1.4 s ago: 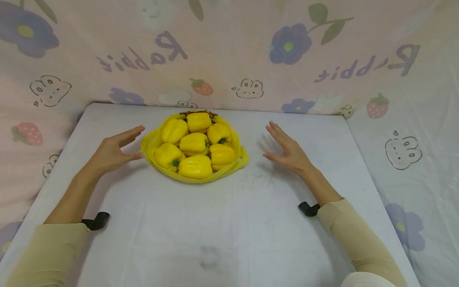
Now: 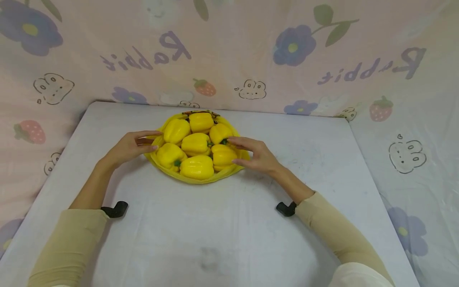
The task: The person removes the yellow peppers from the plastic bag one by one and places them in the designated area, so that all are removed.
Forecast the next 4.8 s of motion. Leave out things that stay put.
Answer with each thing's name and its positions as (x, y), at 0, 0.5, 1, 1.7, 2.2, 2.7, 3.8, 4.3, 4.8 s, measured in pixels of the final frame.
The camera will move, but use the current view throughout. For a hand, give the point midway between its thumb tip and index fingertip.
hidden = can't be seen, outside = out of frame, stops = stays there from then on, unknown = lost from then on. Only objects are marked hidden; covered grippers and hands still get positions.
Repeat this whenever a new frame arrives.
yellow bell pepper: (224, 156) (224, 156) (224, 156) (224, 156) (228, 153) (235, 144) (252, 125) (256, 120) (257, 116)
right hand: (233, 152) (226, 154) (221, 155) (222, 155) (227, 150) (234, 142) (252, 124) (257, 116) (257, 113)

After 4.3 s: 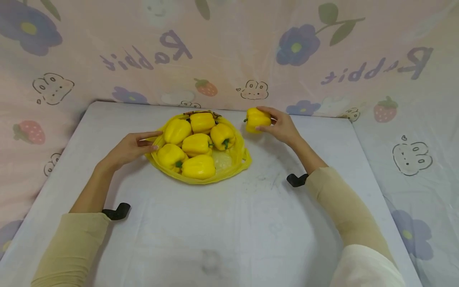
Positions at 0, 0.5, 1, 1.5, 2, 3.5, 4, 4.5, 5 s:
right hand: (259, 117) (259, 113) (259, 114) (262, 113) (264, 111) (245, 115) (234, 123) (229, 128) (222, 133)

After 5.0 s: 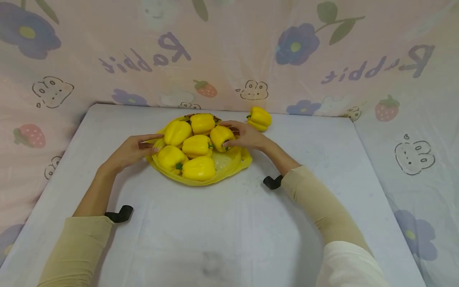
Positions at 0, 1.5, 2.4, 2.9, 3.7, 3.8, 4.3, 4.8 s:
yellow bell pepper: (222, 138) (225, 134) (242, 121) (257, 116) (278, 113) (280, 113) (287, 115) (285, 118)
right hand: (222, 134) (222, 132) (239, 118) (256, 112) (277, 108) (280, 109) (288, 110) (286, 113)

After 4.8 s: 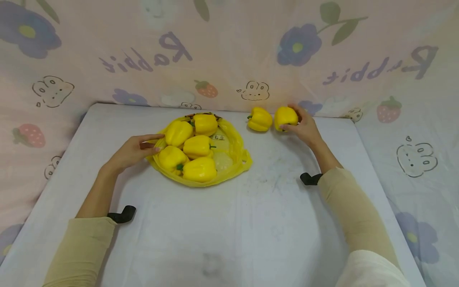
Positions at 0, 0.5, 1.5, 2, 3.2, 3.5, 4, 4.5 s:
right hand: (287, 114) (285, 115) (288, 110) (280, 104) (234, 106) (224, 109) (212, 116) (205, 117)

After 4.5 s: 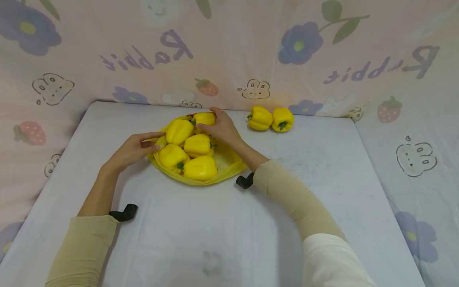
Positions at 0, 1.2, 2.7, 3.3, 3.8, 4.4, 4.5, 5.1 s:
yellow bell pepper: (205, 121) (207, 118) (253, 102) (276, 101) (294, 104) (307, 111) (307, 112) (302, 122)
right hand: (205, 116) (206, 111) (256, 95) (280, 95) (299, 96) (314, 105) (313, 107) (307, 118)

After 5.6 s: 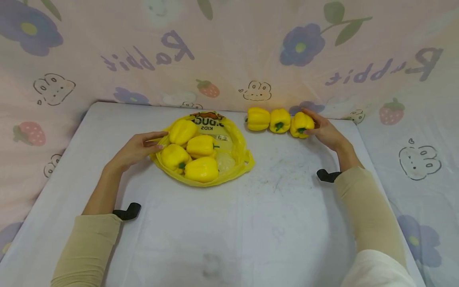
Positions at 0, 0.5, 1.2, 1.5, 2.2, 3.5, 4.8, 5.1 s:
yellow bell pepper: (201, 146) (201, 146) (201, 146) (201, 146) (201, 146) (200, 146) (214, 139) (224, 136)
right hand: (306, 120) (308, 113) (294, 106) (280, 110) (242, 125) (203, 142) (215, 136) (224, 133)

